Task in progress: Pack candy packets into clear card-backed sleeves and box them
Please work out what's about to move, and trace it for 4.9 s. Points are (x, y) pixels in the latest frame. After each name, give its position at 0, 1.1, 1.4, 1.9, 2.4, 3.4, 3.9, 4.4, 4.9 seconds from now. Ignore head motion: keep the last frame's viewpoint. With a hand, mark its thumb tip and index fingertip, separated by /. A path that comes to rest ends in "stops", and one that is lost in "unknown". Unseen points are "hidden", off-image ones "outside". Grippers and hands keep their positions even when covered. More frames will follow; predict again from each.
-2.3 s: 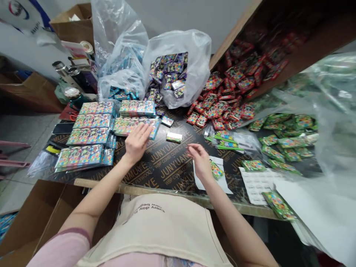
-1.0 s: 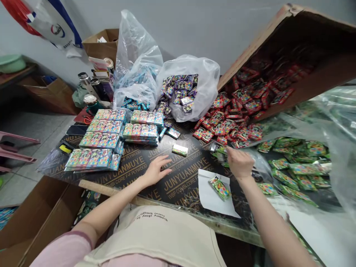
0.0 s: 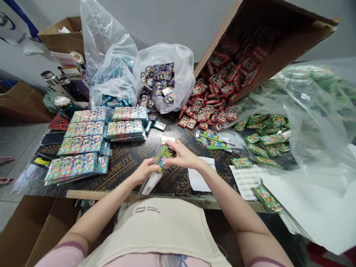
clear sleeve with green printed card: (156, 169) (163, 159) (162, 160) (163, 170) (163, 175) (163, 176) (143, 166) (142, 169) (136, 168)
blue candy packet: (149, 128) (149, 128) (149, 128) (149, 128) (149, 128) (149, 128) (149, 127) (162, 145) (168, 158)
left hand: (160, 167)/(165, 162) (158, 161)/(159, 162) (158, 155)/(160, 153) (161, 159)/(163, 155) (160, 159)/(159, 156) (159, 165)/(160, 167) (125, 159)/(123, 159) (156, 185)/(165, 166) (151, 174)/(157, 156)
right hand: (161, 163)/(159, 147) (165, 166)/(165, 161) (164, 168)/(164, 160) (169, 157)/(169, 155) (172, 159)/(171, 156) (173, 164)/(168, 164) (150, 136)/(152, 123) (163, 152)/(160, 132) (169, 167)/(170, 146)

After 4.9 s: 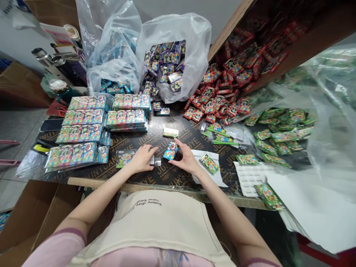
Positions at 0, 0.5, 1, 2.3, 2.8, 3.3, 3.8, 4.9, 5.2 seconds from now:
clear sleeve with green printed card: (137, 159) (142, 157) (141, 156) (139, 157) (138, 157) (139, 159) (149, 152) (145, 150) (145, 151)
blue candy packet: (171, 151) (163, 157) hidden hidden hidden hidden hidden hidden hidden
green candy packet: (171, 133) (171, 133) (171, 133) (194, 131) stops
purple candy packet: (157, 106) (157, 106) (157, 106) (159, 111) (161, 149) (166, 154) (162, 151) hidden hidden
red candy packet: hidden hidden hidden hidden (189, 112) (189, 112) (189, 112) (181, 120) (180, 125)
left hand: (153, 166)/(159, 148) (158, 167)/(159, 139) (158, 165)/(161, 140) (157, 160)/(156, 143) (162, 148)/(159, 148) (149, 168)/(154, 145) (154, 162)/(146, 136) (152, 163)/(137, 136) (152, 163)/(139, 138)
right hand: (171, 160)/(174, 139) (163, 168)/(164, 145) (171, 137)/(173, 124) (164, 114)/(159, 112) (167, 152)/(166, 138) (167, 162)/(166, 147) (164, 161)/(170, 145) (177, 123)/(180, 113) (174, 135)/(180, 118)

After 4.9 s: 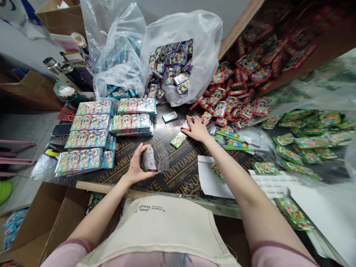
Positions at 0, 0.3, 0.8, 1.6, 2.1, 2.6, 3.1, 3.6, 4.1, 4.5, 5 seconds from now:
clear sleeve with green printed card: (149, 159) (149, 159) (151, 164) (142, 166) (159, 167) (168, 175) (169, 177) (170, 179) (177, 177) (179, 184) (172, 176)
green candy packet: (179, 139) (179, 139) (179, 139) (171, 161) (165, 150) hidden hidden hidden hidden hidden hidden
red candy packet: (187, 124) (186, 132) (169, 168) hidden hidden hidden hidden hidden hidden hidden hidden
left hand: (157, 171)/(141, 144) (156, 171)/(143, 146) (159, 175)/(151, 147) (154, 172)/(164, 151) (166, 158)/(153, 139) (161, 154)/(161, 153) (167, 159)/(165, 155) (167, 163)/(167, 163) (169, 203)/(177, 203) (169, 184)/(171, 185) (172, 158)/(171, 159)
right hand: (183, 128)/(187, 117) (180, 143)/(187, 124) (167, 184)/(167, 154) (174, 169)/(172, 152) (174, 153)/(182, 138) (182, 151)/(183, 144) (179, 155)/(177, 154) (178, 160)/(177, 160) (222, 157)/(222, 153) (221, 161)/(219, 163) (229, 158)/(228, 159)

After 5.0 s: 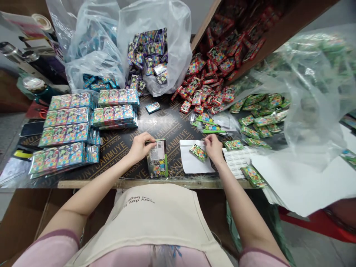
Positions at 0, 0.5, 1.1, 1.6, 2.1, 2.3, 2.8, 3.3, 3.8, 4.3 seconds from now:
clear sleeve with green printed card: (157, 159) (159, 161) (159, 161) (146, 155) (137, 153) (149, 155) (159, 160) (162, 161) stops
left hand: (156, 143)/(155, 144) (156, 146)/(154, 146) (159, 146)/(155, 147) (143, 145)/(140, 138) (154, 165)/(155, 158) (154, 142)/(156, 133) (154, 146)/(155, 143) (159, 148)/(159, 149) (162, 150)/(166, 150) (162, 149)/(162, 151)
right hand: (206, 140)/(206, 140) (154, 143)/(160, 143) (155, 144)/(161, 140) (192, 134)/(192, 132) (197, 141)/(194, 143) (198, 136)/(197, 134) (161, 141)/(162, 135) (170, 145)/(169, 137) (179, 139)/(178, 139) (162, 147)/(166, 147)

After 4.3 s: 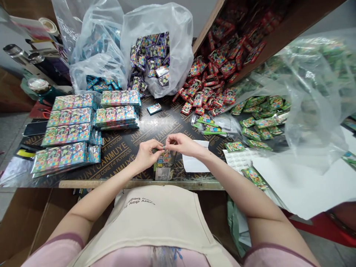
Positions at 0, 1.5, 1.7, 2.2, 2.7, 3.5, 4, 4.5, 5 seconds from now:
clear sleeve with green printed card: (164, 164) (114, 112) stops
green candy packet: hidden (201, 154) (200, 153) (211, 156) (224, 159) stops
white label backing sheet: (195, 159) (195, 159) (196, 157) (229, 177) (282, 243) hidden hidden hidden hidden
white sheet of printed labels: (239, 163) (239, 163) (239, 163) (239, 163) (239, 163) (243, 161) (242, 159) (190, 149) (196, 148)
left hand: (163, 150)/(163, 152) (156, 132)/(154, 122) (185, 149)/(185, 136) (213, 190)/(210, 191) (205, 192)/(209, 181) (205, 194)/(206, 181) (208, 163)/(203, 166) (189, 158)/(184, 146) (189, 160)/(184, 153)
right hand: (164, 147)/(168, 148) (203, 152)/(208, 142) (199, 158)/(203, 146) (231, 175)/(226, 167) (297, 248)/(296, 249) (237, 171)/(238, 170) (235, 172)/(228, 167) (210, 167)/(219, 152) (201, 166)/(201, 156)

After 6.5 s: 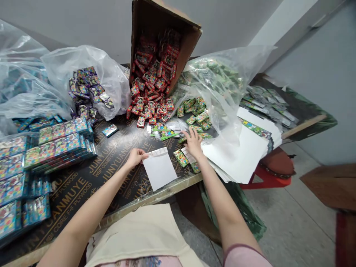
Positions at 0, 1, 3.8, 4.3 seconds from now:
green candy packet: (185, 138) (164, 156) hidden hidden
white folding display box with colorful print: (238, 151) (237, 150) (125, 205) (123, 197)
left hand: (150, 156)/(145, 158) (145, 161)/(142, 152) (75, 200)/(79, 181) (93, 218)/(83, 191)
right hand: (183, 142)/(181, 135) (242, 163)/(254, 167) unknown

